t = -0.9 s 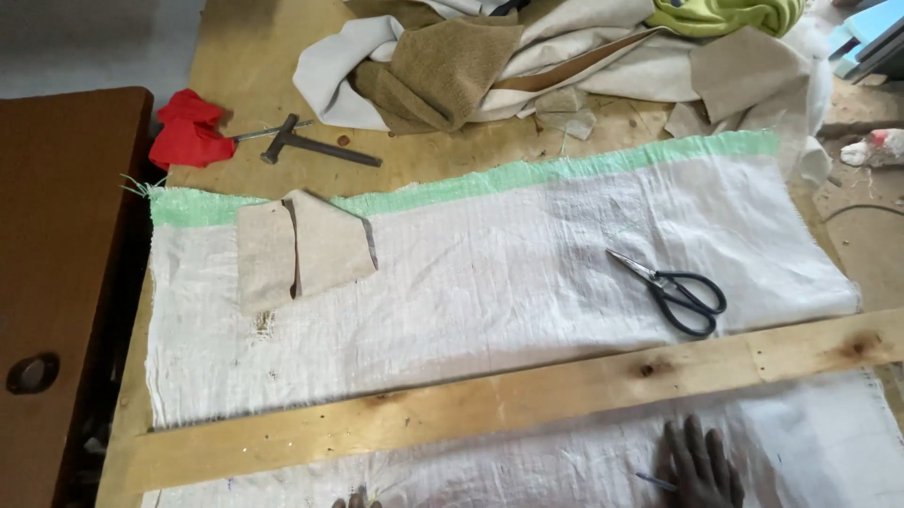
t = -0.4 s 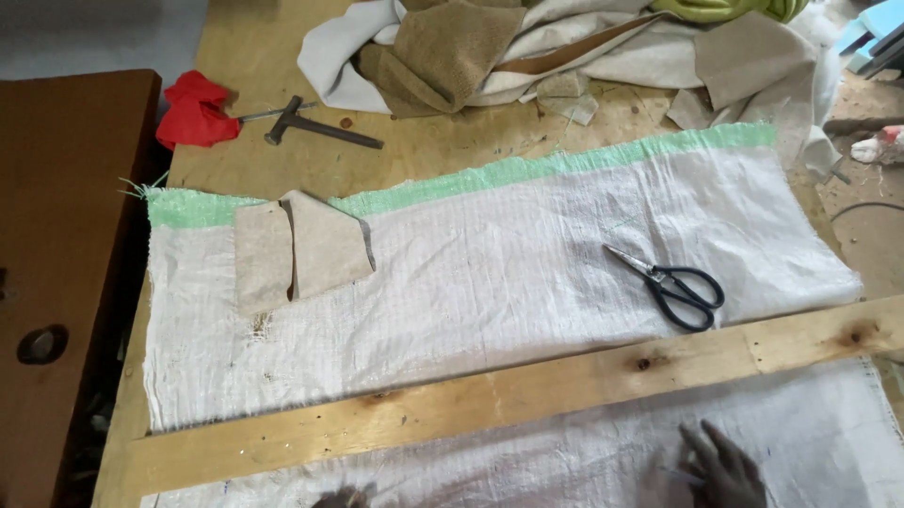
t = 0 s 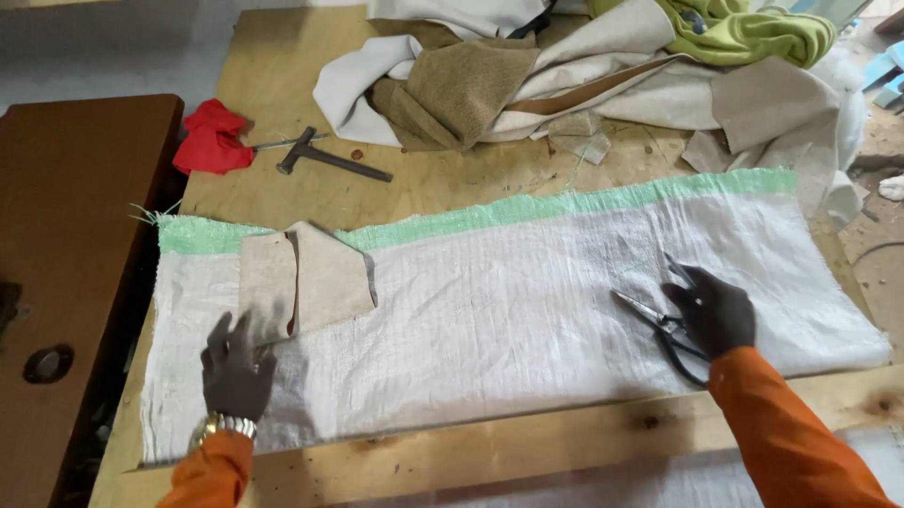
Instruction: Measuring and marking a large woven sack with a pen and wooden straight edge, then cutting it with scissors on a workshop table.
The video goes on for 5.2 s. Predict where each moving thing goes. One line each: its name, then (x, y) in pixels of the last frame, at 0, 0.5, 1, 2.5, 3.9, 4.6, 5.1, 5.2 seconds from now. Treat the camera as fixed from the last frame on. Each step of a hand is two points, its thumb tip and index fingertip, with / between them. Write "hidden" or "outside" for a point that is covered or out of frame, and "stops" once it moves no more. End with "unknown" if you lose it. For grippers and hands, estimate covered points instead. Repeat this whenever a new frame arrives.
white woven sack with green edge: (501, 381) (501, 375) (477, 351) (501, 351) stops
long wooden straight edge: (530, 444) (530, 444) (530, 444) (525, 438) (501, 383) (511, 371) (525, 381) (519, 387)
black-handled scissors: (667, 332) hidden hidden (683, 422) outside stops
blue ballpoint pen: (678, 271) (556, 190) (586, 182) (536, 500) stops
left hand: (278, 347)/(245, 313) (256, 258)/(252, 246) (256, 230)/(240, 206) (418, 478)/(426, 421) (400, 411)/(412, 368) (419, 409)/(413, 358) (410, 441)/(418, 393) (406, 440)/(402, 385)
right hand: (665, 290)/(676, 272) (554, 211)/(560, 200) (580, 197)/(581, 189) (717, 405)/(719, 414) (647, 392)/(628, 354) (651, 383)/(618, 351) (653, 393)/(619, 358) (656, 399)/(619, 360)

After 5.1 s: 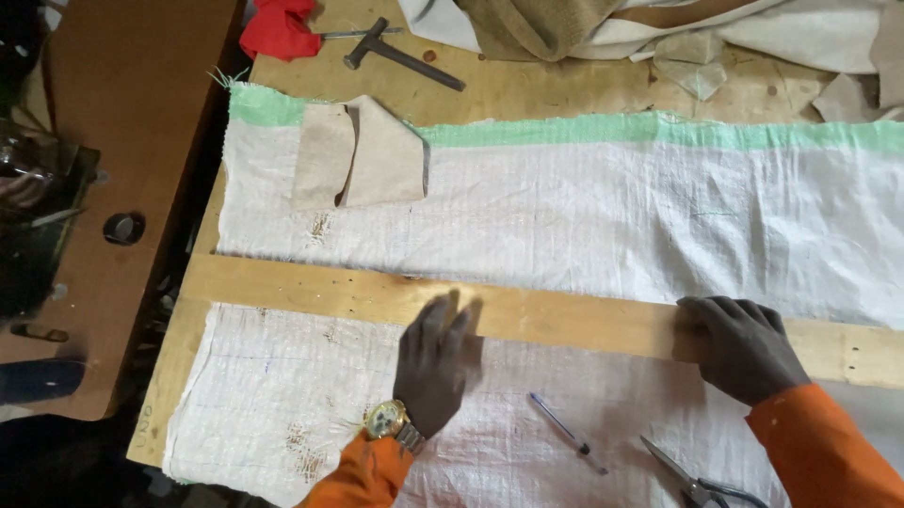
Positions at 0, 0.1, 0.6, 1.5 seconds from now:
left hand: (451, 349)/(469, 303) (445, 350)/(451, 294) (438, 333)/(446, 274) (437, 333)/(447, 276)
right hand: (710, 351)/(680, 310) (712, 358)/(680, 312) (693, 356)/(673, 310) (696, 348)/(674, 305)

